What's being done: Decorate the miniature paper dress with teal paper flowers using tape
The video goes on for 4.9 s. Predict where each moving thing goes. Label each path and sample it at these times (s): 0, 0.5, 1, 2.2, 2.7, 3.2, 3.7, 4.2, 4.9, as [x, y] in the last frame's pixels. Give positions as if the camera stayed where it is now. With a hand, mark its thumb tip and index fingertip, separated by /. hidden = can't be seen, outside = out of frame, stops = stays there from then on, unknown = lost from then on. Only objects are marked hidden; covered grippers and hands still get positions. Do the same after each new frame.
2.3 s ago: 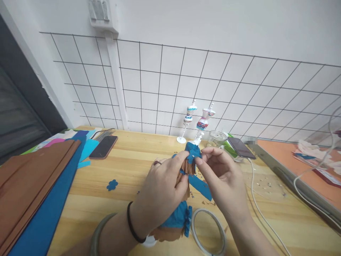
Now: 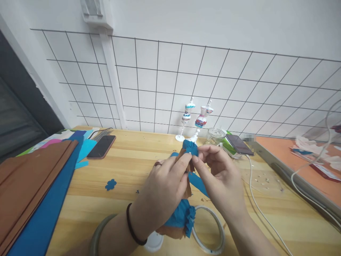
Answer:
miniature mannequin in brown and teal paper dress: [180, 187] [179, 186] [168, 165] [142, 146] [145, 148] [146, 148] [143, 150] stops
teal paper flower with pearl: [191, 152] [189, 151] [163, 144] [134, 132] [140, 133] [141, 134] stops
left hand: [183, 174]/[192, 156] [180, 172]/[181, 149] [168, 156]/[156, 126] [144, 141]/[132, 119] [148, 144]/[143, 125] [152, 152]/[141, 122] [139, 145]/[130, 118] [136, 138]/[138, 131] [136, 136]/[140, 135]
right hand: [196, 157]/[199, 151] [200, 154]/[201, 149] [198, 154]/[199, 150] [178, 167]/[177, 163] [166, 179]/[172, 189] [163, 188]/[168, 209] [192, 216]/[189, 222] [180, 186]/[179, 184] [143, 138]/[148, 123]

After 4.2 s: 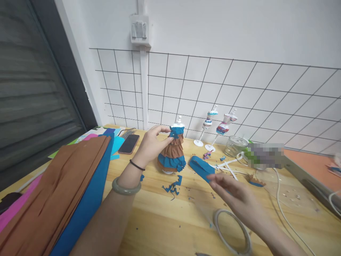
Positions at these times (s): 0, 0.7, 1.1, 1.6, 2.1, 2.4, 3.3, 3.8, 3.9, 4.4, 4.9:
right hand: [210, 184]/[207, 182] [176, 138]/[181, 125] stops

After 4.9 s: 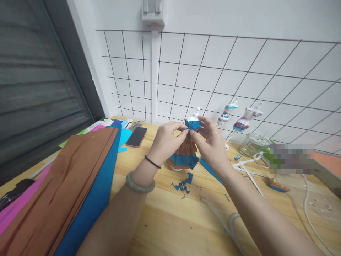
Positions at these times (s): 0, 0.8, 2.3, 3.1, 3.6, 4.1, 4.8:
left hand: [186, 131]/[189, 131] [185, 131]/[188, 132] [185, 131]/[188, 131] [185, 132]/[188, 129] [186, 131]/[187, 129] [186, 131]/[187, 129] [173, 137]/[181, 124]
right hand: [192, 132]/[197, 118] [192, 132]/[197, 118] [192, 132]/[197, 118] [194, 135]/[199, 117] [193, 135]/[200, 115] [193, 135]/[201, 116] [205, 143]/[213, 121]

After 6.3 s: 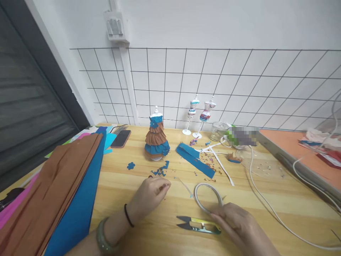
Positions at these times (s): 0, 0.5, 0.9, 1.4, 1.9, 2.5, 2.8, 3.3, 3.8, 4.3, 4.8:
roll of white tape: [208, 199] [207, 198] [207, 197] [208, 195] [211, 196] [208, 192] [196, 190] stops
left hand: [167, 185]/[172, 189] [166, 177]/[161, 189] [128, 160]/[127, 159] [155, 173]/[158, 173] [164, 176]/[163, 181] [171, 187]/[168, 195] [170, 185]/[171, 194] [170, 189]/[170, 195] [173, 192]/[172, 204] stops
right hand: [215, 215]/[214, 221] [216, 209]/[211, 211] [206, 209]/[199, 203] [204, 205]/[197, 199] [187, 187]/[188, 194] [186, 189]/[187, 194] [181, 191]/[179, 193] [183, 187]/[180, 184] [178, 193]/[175, 196] [177, 194]/[176, 198] [180, 190]/[177, 194]

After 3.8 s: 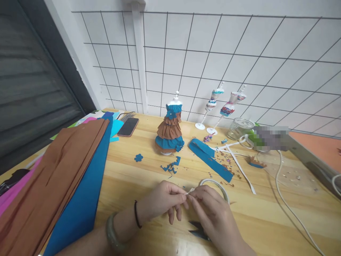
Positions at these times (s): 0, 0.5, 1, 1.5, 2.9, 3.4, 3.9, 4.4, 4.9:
small piece of white tape: [190, 191] [189, 190] [189, 192] [188, 194] [185, 195] [186, 196] [184, 196] [184, 194] [182, 195]
left hand: [189, 197]/[187, 209] [188, 199]/[186, 211] [188, 198]/[186, 209] [188, 197]/[186, 209] [188, 205]/[188, 189] [189, 204]/[188, 190] [190, 200]/[186, 188] [189, 198]/[186, 199] [185, 192]/[183, 191]
right hand: [194, 198]/[191, 202] [193, 199]/[192, 203] [197, 195]/[193, 199] [195, 195]/[192, 201] [192, 196]/[186, 201] [190, 193]/[186, 199] [188, 192]/[184, 199] [190, 199]/[182, 195] [206, 215]/[201, 215]

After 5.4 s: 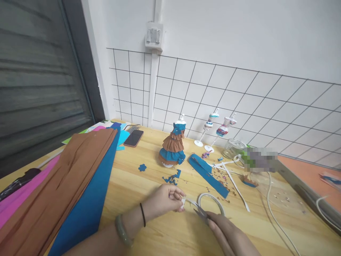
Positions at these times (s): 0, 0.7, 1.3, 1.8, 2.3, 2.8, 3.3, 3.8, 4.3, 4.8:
yellow thread snips: [201, 228] [197, 207] [197, 207] [201, 210] [202, 241] [201, 233] stops
small piece of white tape: [183, 202] [184, 205] [185, 205] [183, 204] [177, 188] [186, 192] [189, 195] stops
left hand: [188, 206]/[185, 199] [189, 211]/[188, 202] [190, 212]/[188, 202] [186, 210]/[184, 186] [179, 194]/[182, 181] [181, 206]/[190, 195] [184, 208]/[191, 195] [186, 209]/[191, 197] [187, 208]/[195, 202] [186, 211]/[194, 201]

